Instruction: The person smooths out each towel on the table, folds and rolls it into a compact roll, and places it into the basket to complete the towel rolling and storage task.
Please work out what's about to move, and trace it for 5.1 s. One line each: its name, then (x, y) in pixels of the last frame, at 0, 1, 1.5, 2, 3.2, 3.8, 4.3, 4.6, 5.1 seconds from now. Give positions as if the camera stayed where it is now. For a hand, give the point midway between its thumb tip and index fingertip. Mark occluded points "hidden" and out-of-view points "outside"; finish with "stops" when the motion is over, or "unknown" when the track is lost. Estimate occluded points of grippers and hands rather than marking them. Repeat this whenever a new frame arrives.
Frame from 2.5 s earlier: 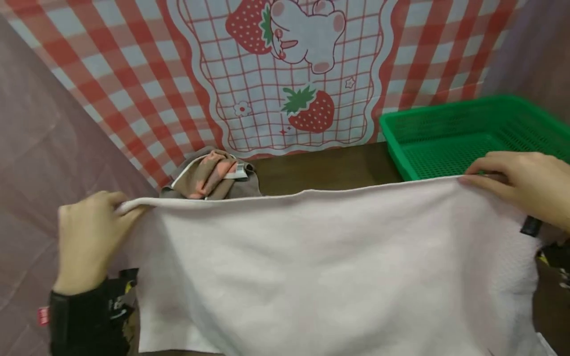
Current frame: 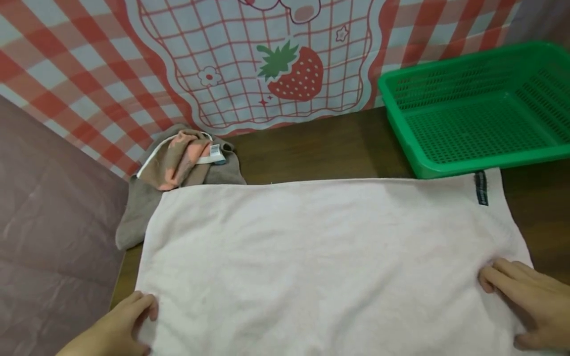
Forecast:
pale pink towel: (331, 269) (327, 250) (333, 256) (339, 243) (337, 226) (331, 227) (335, 227) (340, 228) (358, 240)
left hand: (156, 332) (146, 299) (151, 308) (144, 245) (176, 207) (291, 229) (316, 239) (319, 242) (352, 249)

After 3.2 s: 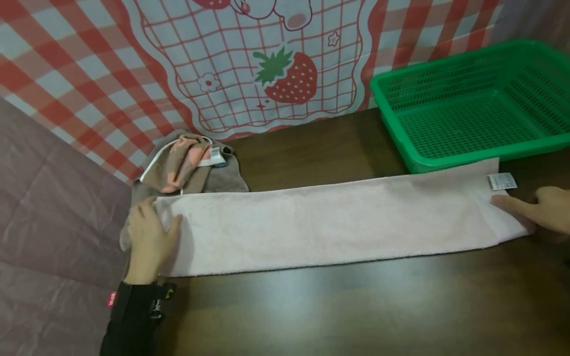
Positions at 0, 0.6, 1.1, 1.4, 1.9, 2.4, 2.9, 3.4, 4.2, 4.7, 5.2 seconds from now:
pale pink towel: (334, 223) (328, 223) (332, 223) (336, 224) (353, 234) (384, 225) (374, 216) (331, 221) (314, 231) (319, 227) (325, 226)
left hand: (178, 208) (289, 226) (313, 236) (316, 238) (349, 244) (397, 244) (429, 247) (369, 256) (361, 273) (364, 234) (375, 238)

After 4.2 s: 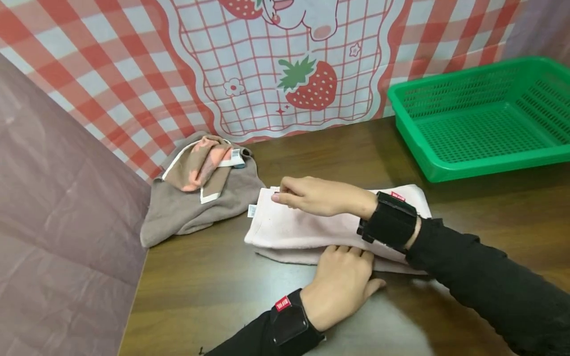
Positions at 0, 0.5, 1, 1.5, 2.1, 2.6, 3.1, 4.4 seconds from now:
pale pink towel: (337, 229) (340, 226) (343, 226) (332, 220) (340, 237) (353, 235) (357, 248) (356, 256)
left hand: (382, 272) (385, 234) (394, 239) (383, 234) (406, 252) (429, 258) (330, 175) (318, 199)
right hand: (286, 199) (369, 210) (425, 233) (403, 194) (366, 174) (340, 176) (360, 172) (370, 186)

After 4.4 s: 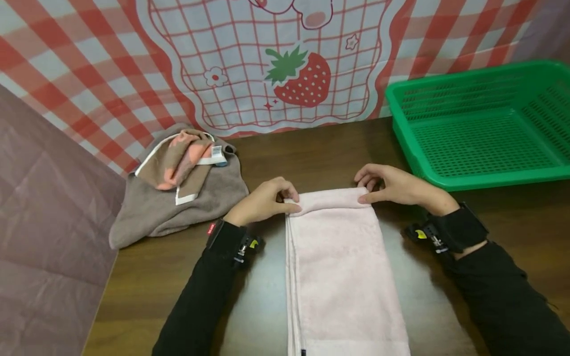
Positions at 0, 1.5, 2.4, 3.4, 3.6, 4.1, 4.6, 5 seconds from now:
pale pink towel: (341, 269) (340, 275) (332, 252) (340, 268) (339, 267) (338, 273) (331, 271) (331, 230)
left hand: (304, 205) (305, 218) (300, 209) (294, 218) (299, 221) (302, 233) (309, 222) (310, 207)
right hand: (361, 193) (366, 207) (361, 204) (358, 218) (356, 218) (362, 229) (351, 230) (349, 209)

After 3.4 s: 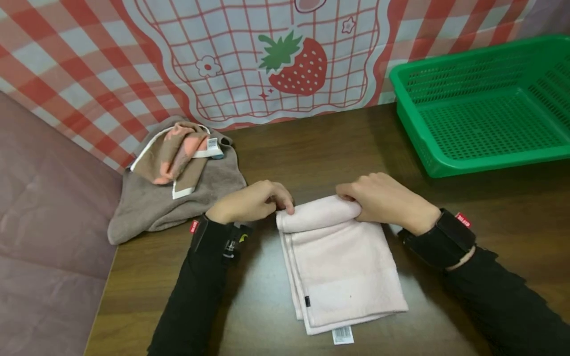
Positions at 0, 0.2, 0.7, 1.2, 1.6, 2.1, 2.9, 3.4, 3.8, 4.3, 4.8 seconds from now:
pale pink towel: (338, 259) (338, 259) (336, 265) (330, 263) (329, 222) (332, 228) (337, 223) (335, 212) (335, 222) (334, 230) (341, 231)
left hand: (292, 211) (296, 214) (300, 225) (308, 214) (308, 199) (314, 199) (316, 208) (317, 210) (325, 231) (329, 224) (337, 233)
right hand: (357, 209) (355, 209) (361, 220) (350, 221) (348, 200) (346, 213) (354, 207) (359, 205) (354, 212) (360, 231) (354, 234)

